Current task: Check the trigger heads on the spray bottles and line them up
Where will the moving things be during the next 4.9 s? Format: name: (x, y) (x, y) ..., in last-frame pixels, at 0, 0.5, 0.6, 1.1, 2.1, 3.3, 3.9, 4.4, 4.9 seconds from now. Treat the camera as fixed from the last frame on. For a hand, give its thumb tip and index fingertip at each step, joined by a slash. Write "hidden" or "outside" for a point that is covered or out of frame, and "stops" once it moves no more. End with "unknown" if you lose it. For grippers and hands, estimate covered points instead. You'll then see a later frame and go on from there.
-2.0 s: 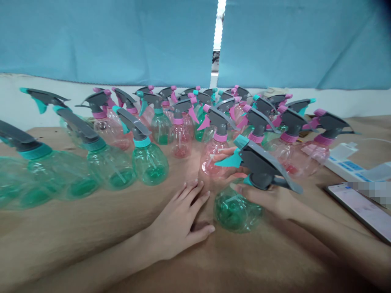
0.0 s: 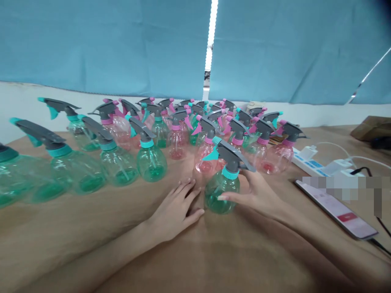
green spray bottle with teal trigger: (225, 182) (198, 167) (189, 164) (179, 154) stops
light pink spray bottle: (206, 150) (206, 150) (206, 150) (206, 150) (206, 150) (249, 199) (247, 181) stops
left hand: (203, 212)/(201, 190) (179, 219)/(180, 201) (176, 220)/(178, 202) (176, 222)/(178, 201) (182, 216)/(190, 202) unknown
right hand: (220, 194)/(224, 174) (186, 179)/(199, 164) (178, 175)/(192, 160) (168, 162)/(179, 146) (200, 150)/(213, 139) (233, 182)/(231, 174) (235, 162)/(251, 165) (237, 163)/(254, 169) (235, 168)/(236, 173)

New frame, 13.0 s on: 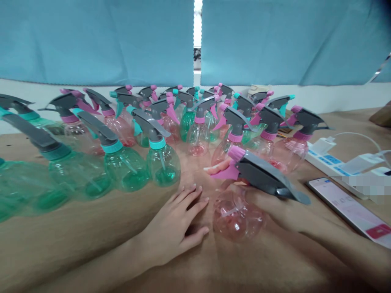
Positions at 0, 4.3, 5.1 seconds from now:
right hand: (238, 188)/(246, 199) (237, 176)/(242, 184) (240, 217)/(250, 189)

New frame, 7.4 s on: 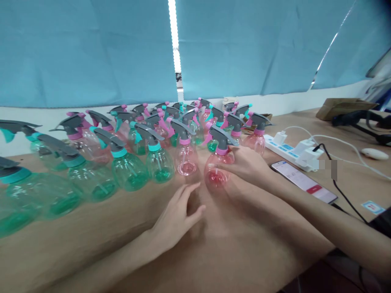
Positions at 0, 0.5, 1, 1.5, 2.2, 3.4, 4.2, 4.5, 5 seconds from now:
reddish pink spray bottle: (219, 162) (228, 191) (242, 189) (224, 173) stops
left hand: (202, 206)/(201, 186) (239, 215)/(223, 176) (253, 220)/(235, 170) (202, 220)/(201, 187) unknown
right hand: (212, 163)/(224, 162) (224, 198)/(227, 182) (227, 169)/(223, 165) (214, 154)/(221, 163) (220, 158)/(214, 164) (214, 160)/(208, 162) (213, 163)/(205, 153) (214, 162)/(206, 157) (213, 160)/(206, 158)

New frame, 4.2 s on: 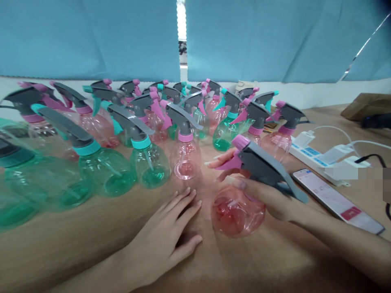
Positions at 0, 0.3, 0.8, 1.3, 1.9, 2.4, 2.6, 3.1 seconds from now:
reddish pink spray bottle: (244, 198) (244, 198) (244, 198) (246, 200) (246, 201) (241, 202) (229, 201) (219, 198)
left hand: (198, 236)/(203, 203) (199, 237)/(202, 204) (198, 237)/(201, 204) (198, 237)/(201, 203) (199, 237)/(201, 203) (200, 240)/(201, 206) (199, 241)/(201, 206) (191, 239)/(195, 208)
right hand: (228, 179)/(215, 159) (229, 177)/(216, 165) (228, 175)/(215, 169) (229, 174)/(228, 175) (233, 177)/(240, 191) (232, 180)/(222, 179) (217, 179)/(222, 189) (203, 176)/(205, 181)

